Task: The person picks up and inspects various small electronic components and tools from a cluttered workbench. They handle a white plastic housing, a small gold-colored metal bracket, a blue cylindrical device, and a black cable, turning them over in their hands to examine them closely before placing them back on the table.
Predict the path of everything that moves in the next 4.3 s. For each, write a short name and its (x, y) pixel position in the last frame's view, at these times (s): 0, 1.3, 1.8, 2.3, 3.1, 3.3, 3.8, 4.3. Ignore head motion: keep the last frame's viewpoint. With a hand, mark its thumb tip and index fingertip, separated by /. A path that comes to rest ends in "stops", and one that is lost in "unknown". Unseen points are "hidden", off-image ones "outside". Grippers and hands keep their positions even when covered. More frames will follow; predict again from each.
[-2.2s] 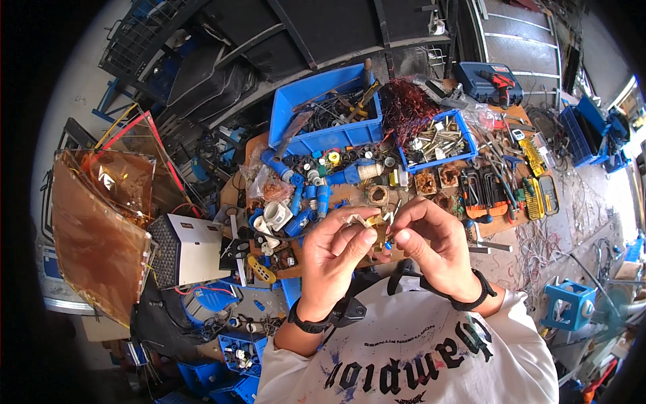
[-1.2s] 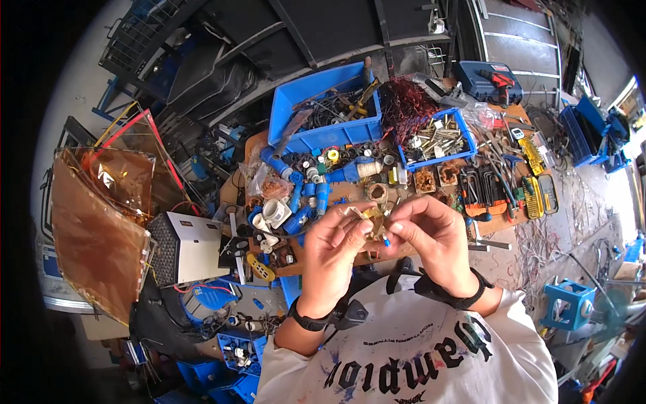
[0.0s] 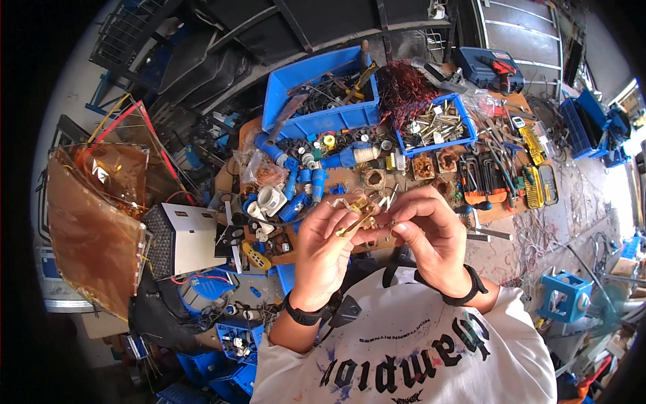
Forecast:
brass bracket assembly with blue tip: (363, 214) (379, 236) (380, 234) (378, 230) (333, 237) (326, 244) (312, 257) (311, 254)
left hand: (351, 216)/(360, 194) (368, 234)/(367, 213) (370, 234)/(368, 214) (370, 230)/(364, 212) (330, 237)/(329, 228) (322, 244)/(322, 236) (309, 256)/(308, 252) (309, 253)/(308, 248)
right hand: (393, 226)/(395, 218) (392, 252)/(401, 239) (392, 247)/(402, 240) (391, 242)/(399, 235) (401, 250)/(402, 251) (400, 251)/(402, 250) (395, 242)/(396, 240) (396, 240)/(399, 239)

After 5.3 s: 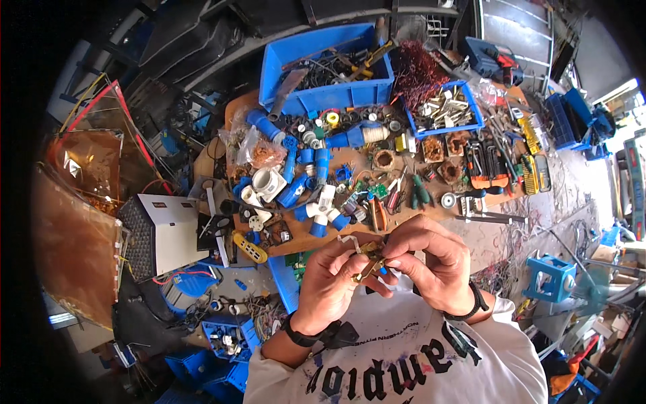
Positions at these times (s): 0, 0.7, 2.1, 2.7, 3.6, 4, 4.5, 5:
brass bracket assembly with blue tip: (372, 259) (389, 282) (366, 311) (354, 322) (363, 299) (357, 292) (353, 296) (357, 305)
left hand: (355, 257)/(374, 235) (377, 278)/(392, 251) (355, 304)/(359, 284) (345, 316)/(345, 296) (345, 299)/(360, 281) (335, 291)/(354, 277) (333, 297)/(350, 283) (342, 308)/(347, 294)
right hand: (391, 260)/(387, 253) (404, 289)/(410, 280) (381, 312)/(388, 310) (369, 319)/(375, 321) (376, 314)/(375, 306) (369, 312)/(371, 298) (359, 309)/(367, 301) (364, 317)/(370, 304)

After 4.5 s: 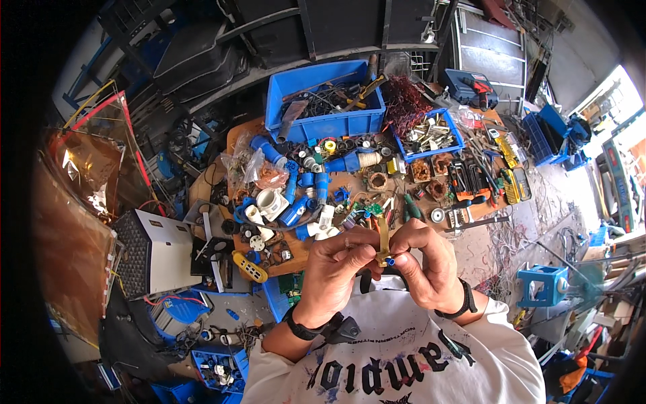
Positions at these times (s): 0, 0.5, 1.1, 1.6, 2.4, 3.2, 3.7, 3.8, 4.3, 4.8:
brass bracket assembly with blue tip: (384, 248) (386, 258) (383, 273) (378, 270) (369, 264) (370, 255) (373, 252) (375, 252) stops
left hand: (367, 251)/(378, 241) (373, 265)/(378, 250) (378, 274)/(379, 258) (375, 270)/(374, 262) (368, 263)/(367, 253) (368, 259)/(364, 246) (368, 256)/(366, 242) (371, 257)/(368, 245) (374, 256)/(371, 246) (376, 258)/(372, 249)
right hand: (390, 258)/(397, 249) (395, 265)/(396, 258) (391, 276)/(392, 265) (382, 279)/(387, 267) (376, 277)/(381, 267) (381, 274)/(385, 264) (382, 270)/(387, 261) (383, 271)/(388, 264) (383, 271)/(387, 260) (386, 273)/(392, 260)

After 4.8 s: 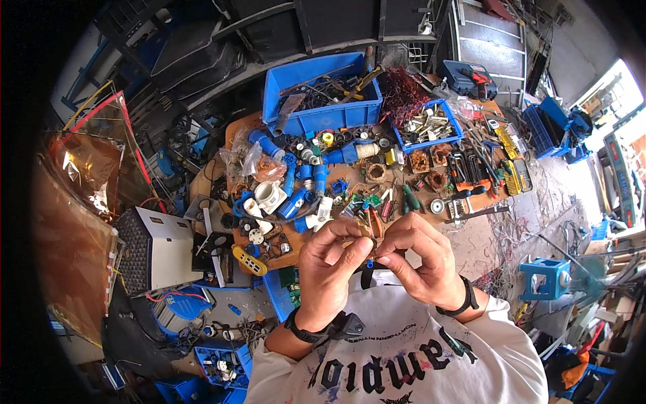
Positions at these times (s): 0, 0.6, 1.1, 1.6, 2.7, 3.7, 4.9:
brass bracket assembly with blue tip: (369, 239) (371, 237) (378, 243) (381, 230) (370, 253) (367, 258) (380, 261)
left hand: (367, 244)/(363, 235) (371, 245)/(367, 236) (376, 246)/(373, 235) (379, 242)/(362, 193) (375, 266)/(355, 247) (371, 267)/(355, 245) (360, 256)/(360, 238)
right hand: (378, 261)/(384, 246) (378, 257)/(383, 247) (380, 251)/(383, 244) (393, 236)/(395, 235) (391, 252)/(386, 257) (396, 250)/(380, 260) (395, 248)/(391, 251)

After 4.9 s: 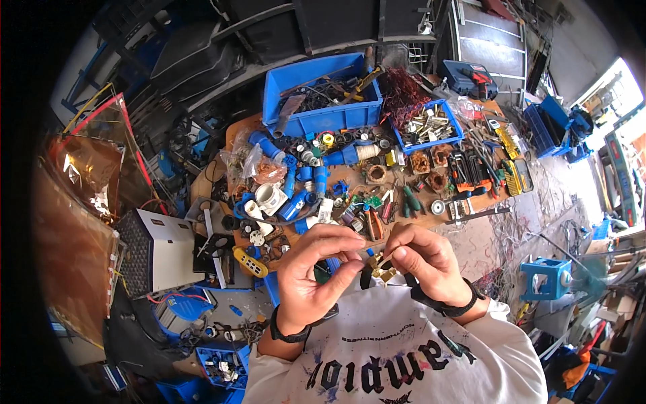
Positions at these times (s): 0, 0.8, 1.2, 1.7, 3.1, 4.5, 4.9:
brass bracket assembly with blue tip: (380, 266) (374, 269) (370, 269) (366, 240) hidden hidden hidden
left hand: (360, 261)/(358, 243) (365, 274)/(363, 258) (361, 273)/(361, 259) (365, 251)/(362, 229) (314, 235)/(316, 236) (369, 209)/(362, 198) (361, 213)/(357, 201)
right hand: (394, 252)/(390, 255) (401, 260)/(400, 254) (395, 261)/(395, 255) (387, 244)/(388, 240) (518, 188)/(513, 185) (414, 248)/(412, 248) (414, 246)/(411, 246)

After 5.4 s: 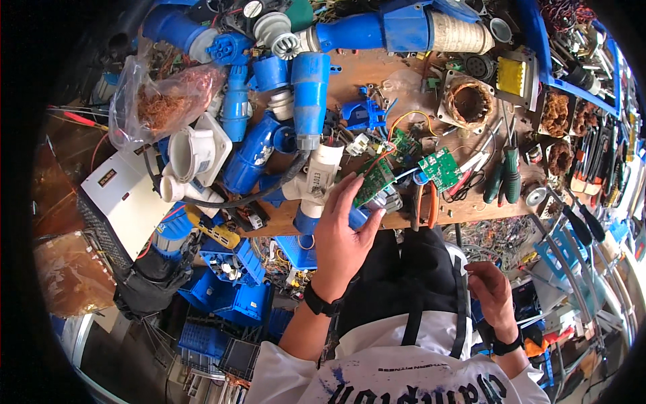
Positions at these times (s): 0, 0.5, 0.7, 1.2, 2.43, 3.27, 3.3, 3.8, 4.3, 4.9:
green circuit board with heat sink: (376, 182) (392, 172) (379, 179) (369, 182) stops
small open blue plastic housing: (363, 114) (363, 114) (363, 114) (380, 94) stops
left hand: (376, 208)/(363, 179) (386, 202)/(381, 177) (392, 192)/(361, 154) (444, 158)/(412, 106) (359, 129)/(348, 112) (354, 125)/(339, 106) (352, 126)/(338, 107) (343, 130)/(341, 106) (357, 126)/(343, 113) (363, 127)/(350, 113)
right hand: (473, 279)/(469, 272) (465, 280)/(461, 271) (466, 280)/(462, 271) (470, 278)/(466, 271) (480, 276)/(477, 268) (490, 271)/(486, 267) (490, 272)/(486, 267) (487, 273)/(484, 267) stops

